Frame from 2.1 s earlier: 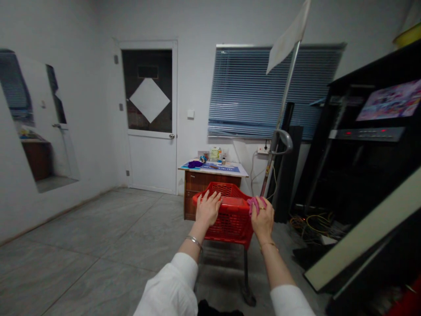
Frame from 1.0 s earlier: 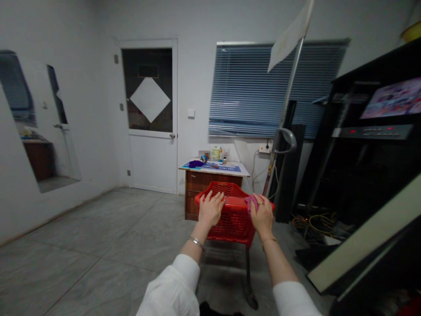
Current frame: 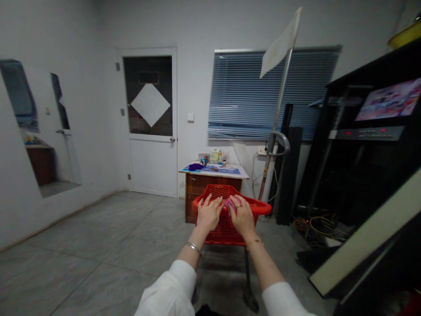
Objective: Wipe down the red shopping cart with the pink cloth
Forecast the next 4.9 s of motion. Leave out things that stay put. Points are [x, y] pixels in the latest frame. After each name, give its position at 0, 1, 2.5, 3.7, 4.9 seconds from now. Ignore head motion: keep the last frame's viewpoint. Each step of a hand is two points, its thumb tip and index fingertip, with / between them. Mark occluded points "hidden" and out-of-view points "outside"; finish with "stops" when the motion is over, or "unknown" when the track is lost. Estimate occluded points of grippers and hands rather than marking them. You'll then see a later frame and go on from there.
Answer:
pink cloth: [232, 205] [240, 206] [255, 207] [245, 206] [249, 209]
right hand: [231, 206]/[230, 196] [238, 206]/[238, 198] [254, 207]/[254, 199] [245, 209]/[246, 199] [249, 211]/[248, 201]

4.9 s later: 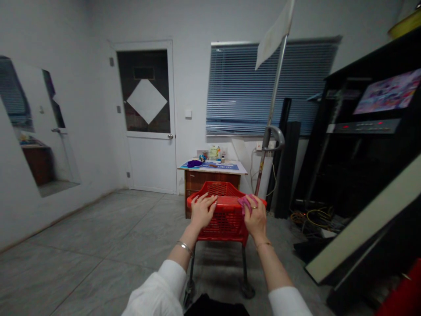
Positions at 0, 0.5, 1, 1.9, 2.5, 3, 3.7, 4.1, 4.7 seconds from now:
pink cloth: [246, 204] [232, 204] [225, 203] [256, 204] [253, 203] [242, 204] [254, 204] [230, 205] [231, 206]
right hand: [246, 206]/[245, 196] [232, 208]/[230, 198] [223, 208]/[223, 198] [257, 205]/[258, 196] [253, 204]/[254, 195] [243, 208]/[243, 197] [254, 207]/[255, 196] [230, 209]/[229, 198] [229, 209]/[227, 198]

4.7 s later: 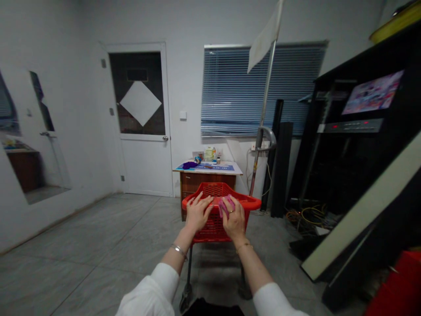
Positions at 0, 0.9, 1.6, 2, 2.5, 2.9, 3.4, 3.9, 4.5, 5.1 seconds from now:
pink cloth: [226, 206] [249, 203] [252, 202] [240, 203] [244, 208] [228, 221] [234, 225] [208, 217] [199, 215] [204, 218]
left hand: [212, 206]/[214, 198] [213, 206]/[215, 199] [215, 206]/[218, 198] [214, 206]/[216, 199] [205, 203]/[207, 200] [213, 208]/[211, 200] [213, 220]/[211, 218] [192, 219]/[189, 205] [189, 217]/[184, 204] [184, 210]/[174, 201]
right hand: [224, 209]/[222, 198] [248, 205]/[250, 195] [249, 203]/[252, 194] [239, 204]/[240, 195] [244, 207]/[242, 198] [231, 222]/[230, 208] [236, 224]/[237, 214] [208, 218]/[208, 206] [199, 214]/[199, 205] [206, 222]/[206, 212]

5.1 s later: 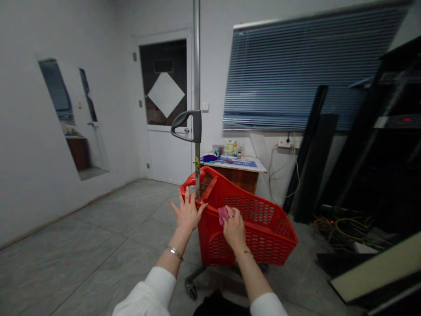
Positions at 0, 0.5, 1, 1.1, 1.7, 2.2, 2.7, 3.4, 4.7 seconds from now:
pink cloth: [224, 214] [216, 209] [251, 225] [249, 226] [244, 231] [232, 223] [260, 231] [249, 227] [241, 223]
left hand: [204, 203]/[195, 193] [204, 204]/[195, 193] [229, 223]/[226, 206] [230, 222]/[224, 206] [222, 219]/[222, 210] [224, 219]/[224, 211] [226, 220]/[227, 211] [226, 219]/[226, 211] [228, 222]/[227, 212]
right hand: [226, 218]/[226, 208] [218, 213]/[218, 202] [250, 227]/[250, 216] [250, 229]/[250, 218] [245, 233]/[244, 222] [233, 224]/[234, 214] [259, 231]/[261, 223] [250, 228]/[250, 219] [238, 225]/[243, 215]

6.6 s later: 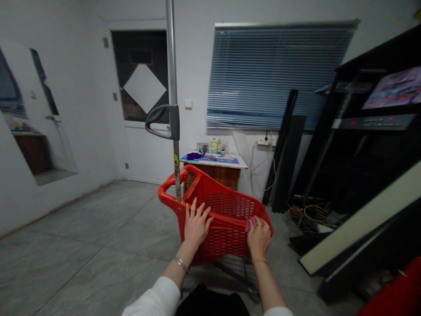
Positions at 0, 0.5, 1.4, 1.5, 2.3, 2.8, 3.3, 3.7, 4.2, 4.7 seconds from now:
pink cloth: [251, 224] [255, 227] [256, 227] [238, 222] [224, 220] [256, 228] [244, 226] [228, 221] [258, 228] [239, 223]
right hand: [250, 222]/[253, 217] [255, 226]/[257, 219] [256, 224]/[259, 218] [238, 220]/[240, 214] [225, 220]/[227, 211] [255, 226]/[258, 219] [246, 226]/[246, 217] [230, 219]/[230, 211] [261, 225]/[262, 219] [240, 222]/[241, 214]

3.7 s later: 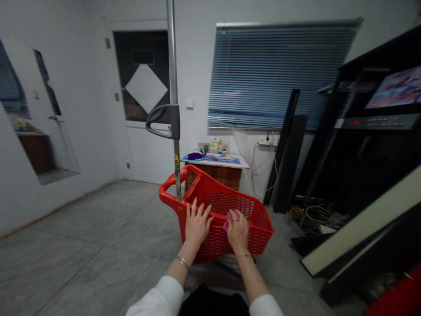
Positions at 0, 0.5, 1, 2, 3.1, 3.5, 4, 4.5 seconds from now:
pink cloth: [229, 220] [260, 228] [240, 223] [235, 221] [239, 225] [224, 218] [257, 227] [241, 224]
right hand: [231, 218]/[231, 211] [262, 225]/[263, 219] [241, 222]/[242, 214] [235, 220]/[237, 212] [241, 225]/[241, 215] [226, 218]/[227, 209] [257, 225]/[261, 218] [242, 224]/[244, 214]

